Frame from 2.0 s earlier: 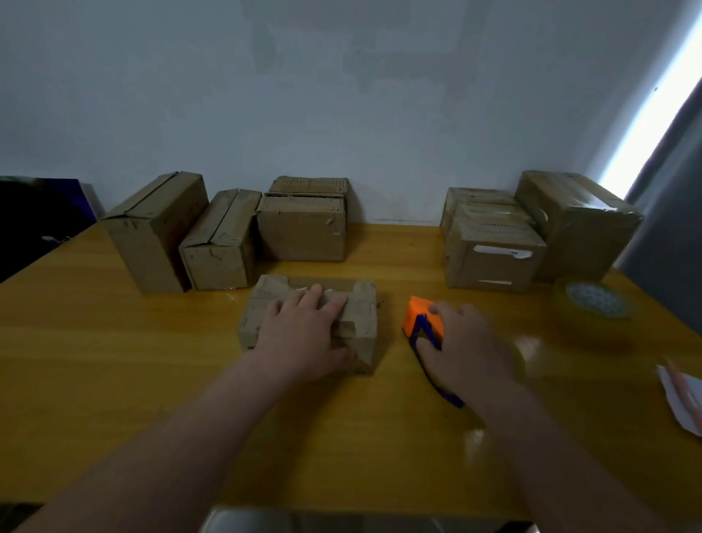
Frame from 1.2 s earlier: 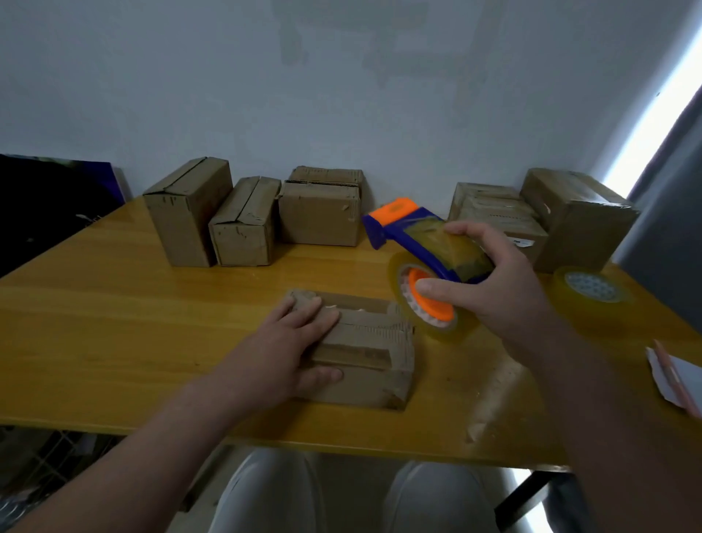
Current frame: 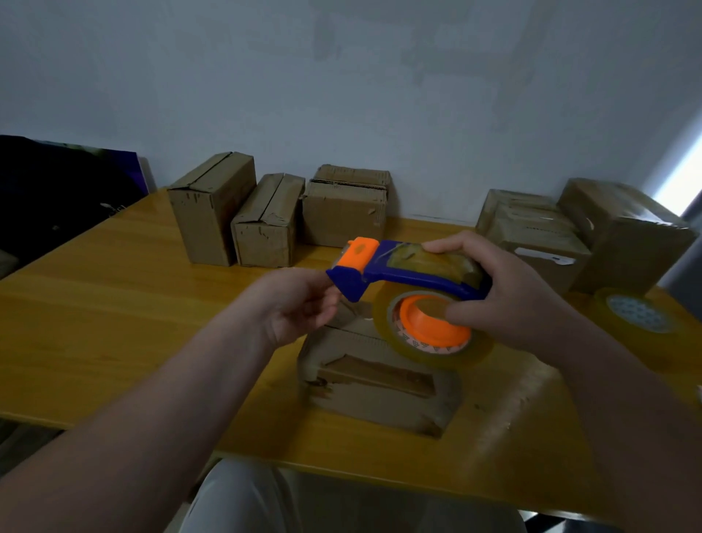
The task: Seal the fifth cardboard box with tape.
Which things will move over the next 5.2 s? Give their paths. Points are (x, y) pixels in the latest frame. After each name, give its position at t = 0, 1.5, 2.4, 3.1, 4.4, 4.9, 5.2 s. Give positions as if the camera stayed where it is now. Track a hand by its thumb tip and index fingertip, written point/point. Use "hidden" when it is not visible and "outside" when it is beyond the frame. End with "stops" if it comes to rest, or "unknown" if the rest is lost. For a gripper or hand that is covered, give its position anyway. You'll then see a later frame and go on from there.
small cardboard box with torn patches: (380, 368) (380, 368) (383, 376) (390, 367) (351, 341) (362, 342) (349, 335)
blue and orange tape dispenser: (421, 295) (396, 310) (401, 309) (486, 323) (420, 304) (481, 351) (476, 355)
left hand: (338, 281)/(344, 283) (308, 321)/(302, 337) (353, 351)/(335, 288) (360, 350)/(348, 292) (361, 358)/(351, 293) (374, 363)/(350, 284) (420, 379)/(393, 297)
right hand: (432, 312)/(417, 252) (391, 303)/(357, 268) (390, 303)/(359, 262) (495, 326)/(459, 270) (416, 297)/(398, 249) (493, 363)/(471, 304) (487, 374)/(471, 314)

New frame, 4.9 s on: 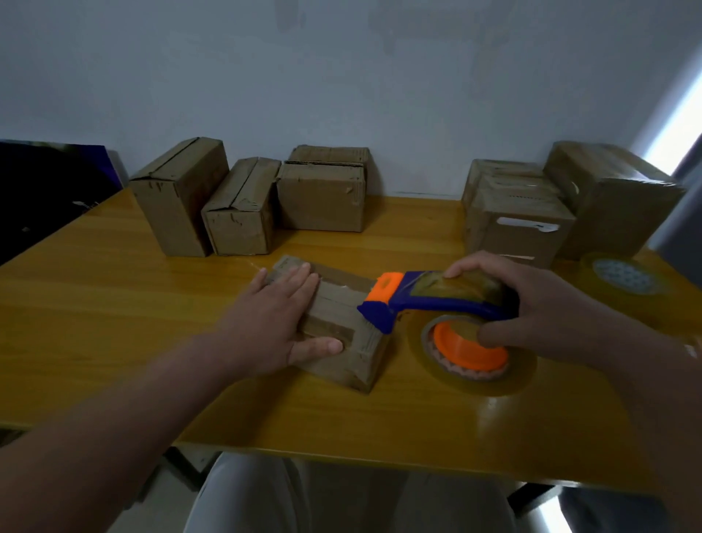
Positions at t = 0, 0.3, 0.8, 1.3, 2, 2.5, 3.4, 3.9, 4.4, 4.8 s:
small cardboard box with torn patches: (322, 323) (312, 317) (296, 300) (298, 300) (306, 301) (305, 298) (303, 301) (301, 300) (342, 305) (342, 303)
blue and orange tape dispenser: (452, 324) (448, 329) (401, 323) (401, 328) (436, 361) (425, 349) (427, 359) (442, 352) (440, 300) (438, 303)
left hand: (342, 344)/(322, 265) (393, 357)/(366, 275) (342, 334)/(347, 272) (338, 334)/(349, 276) (340, 330)/(360, 276) (343, 327)/(369, 278) (343, 329)/(367, 278) (343, 328)/(362, 271) (328, 340)/(378, 300) (363, 321)/(371, 273)
right hand: (466, 336)/(439, 277) (461, 348)/(441, 287) (404, 342)/(399, 281) (406, 350)/(397, 280) (427, 375)/(415, 309) (420, 349)/(402, 294) (427, 348)/(411, 325) (436, 336)/(432, 318) (438, 309)/(465, 255) (434, 308)/(466, 277)

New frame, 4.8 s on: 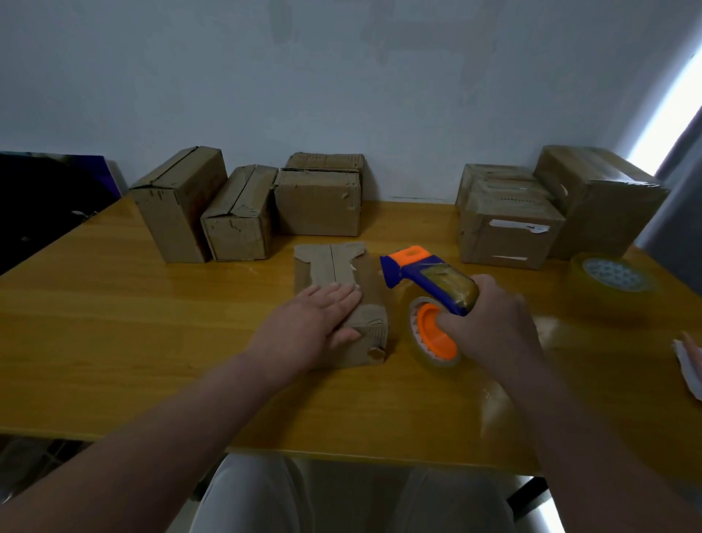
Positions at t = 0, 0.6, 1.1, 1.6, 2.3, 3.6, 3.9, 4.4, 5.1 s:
small cardboard box with torn patches: (340, 304) (336, 299) (329, 301) (329, 301) (329, 301) (328, 301) (327, 302) (329, 301) (327, 295)
blue and orange tape dispenser: (433, 303) (440, 304) (423, 301) (415, 315) (425, 325) (427, 339) (425, 339) (421, 344) (419, 340)
left hand: (361, 321)/(367, 275) (329, 325)/(362, 280) (341, 257)/(350, 282) (292, 278)/(291, 287) (268, 289)/(259, 310) (271, 288)/(284, 288) (276, 289)/(289, 297) (315, 325)/(312, 272) (329, 346)/(351, 278)
right hand: (430, 308)/(460, 278) (442, 324)/(460, 275) (432, 332)/(438, 259) (427, 340)/(415, 262) (438, 342)/(408, 277) (437, 359)/(416, 289) (435, 363)/(412, 290) (431, 367)/(410, 289) (423, 358)/(405, 284)

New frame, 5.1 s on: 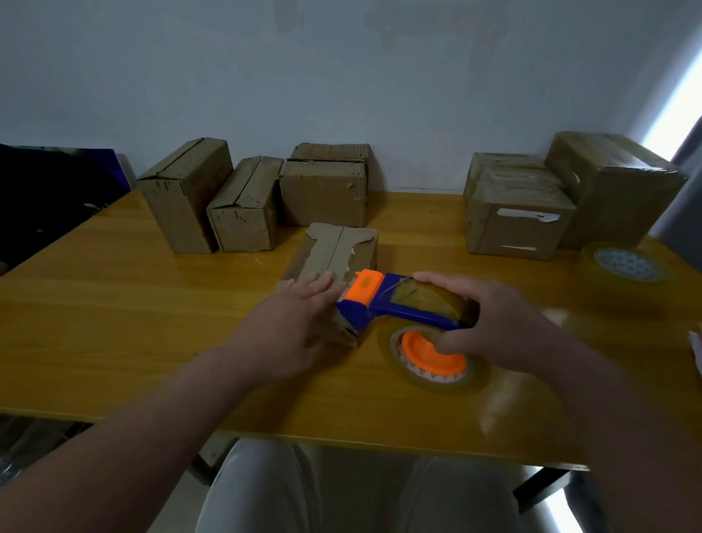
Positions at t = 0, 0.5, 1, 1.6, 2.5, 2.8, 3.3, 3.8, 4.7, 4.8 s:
small cardboard box with torn patches: (329, 284) (333, 284) (331, 283) (329, 284) (312, 261) (338, 285) (350, 287) stops
blue and orange tape dispenser: (419, 326) (458, 337) (445, 332) (470, 310) (465, 294) stops
left hand: (332, 334)/(354, 266) (336, 333)/(361, 267) (336, 332)/(361, 268) (329, 311)/(357, 264) (330, 192)/(342, 197) (362, 199)/(359, 180) (388, 260)/(373, 233) (367, 265)/(369, 241) stops
right hand: (425, 346)/(407, 272) (455, 347)/(422, 284) (446, 335)/(409, 290) (451, 306)/(455, 253) (372, 305)/(395, 199) (347, 293)/(372, 228) (403, 249)/(398, 171) (392, 262)/(373, 236) (384, 227)/(394, 182) (385, 225)/(398, 179)

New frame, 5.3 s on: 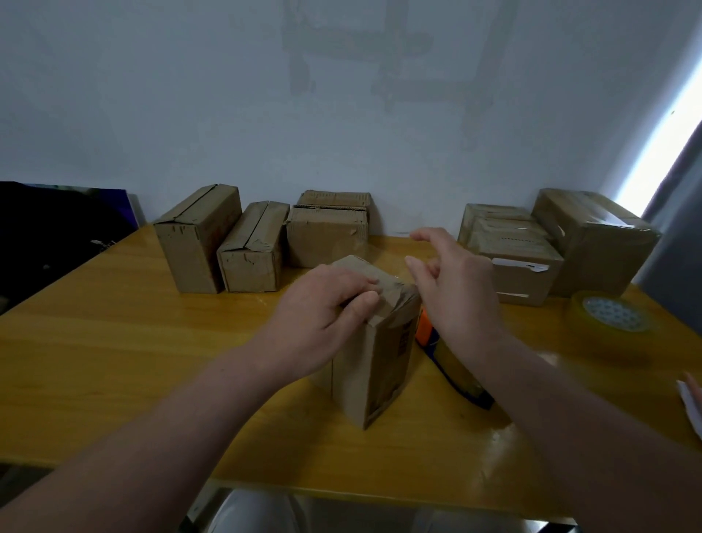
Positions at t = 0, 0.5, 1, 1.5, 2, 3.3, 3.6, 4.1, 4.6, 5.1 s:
small cardboard box with torn patches: (364, 342) (359, 338) (354, 338) (350, 339) (369, 361) (363, 357) (362, 360) (369, 364) (377, 364) (348, 360)
blue and orange tape dispenser: (461, 368) (461, 368) (461, 368) (461, 368) (461, 368) (461, 368) (461, 368) (461, 368) (465, 369) (473, 341)
left hand: (379, 290)/(385, 286) (342, 270)/(316, 232) (340, 276)/(354, 252) (318, 309)/(326, 298) (329, 379)/(333, 383) (310, 323)/(345, 351) (315, 324)/(346, 354) (339, 367)/(348, 358) (418, 360)/(370, 334) (361, 381)/(355, 306)
right hand: (409, 252)/(410, 222) (397, 264)/(394, 270) (395, 263)/(391, 270) (377, 293)/(375, 298) (385, 448)/(365, 352) (352, 451)/(325, 378) (352, 450)/(321, 377) (387, 464)/(355, 406) (452, 368)/(456, 363) (482, 322)/(473, 300)

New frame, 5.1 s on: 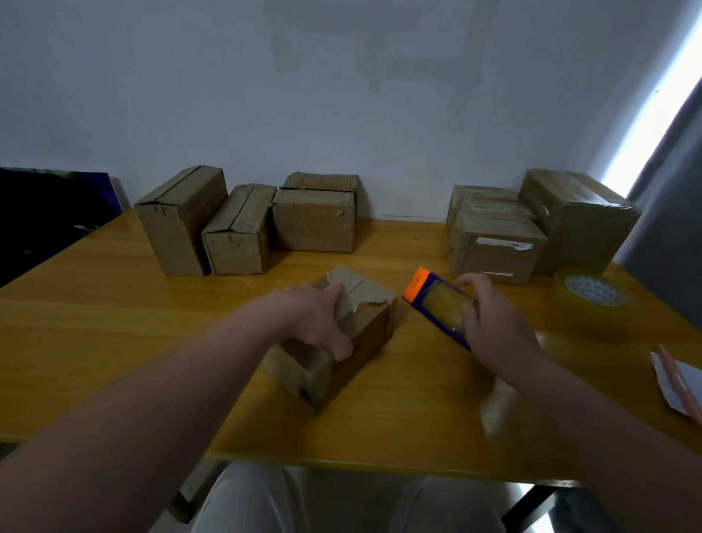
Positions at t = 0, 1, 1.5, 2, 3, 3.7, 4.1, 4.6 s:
small cardboard box with torn patches: (331, 335) (333, 317) (338, 313) (338, 313) (338, 313) (338, 313) (338, 311) (334, 307)
blue and orange tape dispenser: (450, 311) (446, 307) (436, 294) (412, 309) (470, 339) (451, 353) (451, 356) (423, 359)
left hand: (344, 355)/(340, 284) (328, 336)/(366, 304) (343, 265)/(343, 264) (336, 285)/(339, 290) (281, 297)/(269, 313) (291, 319)/(287, 330) (288, 297)/(303, 304) (325, 300)/(320, 276)
right hand: (463, 297)/(455, 276) (450, 329)/(465, 285) (452, 325)/(450, 256) (429, 337)/(410, 255) (483, 353)/(442, 293) (462, 367)/(427, 306) (461, 371)/(427, 307) (426, 372)/(404, 306)

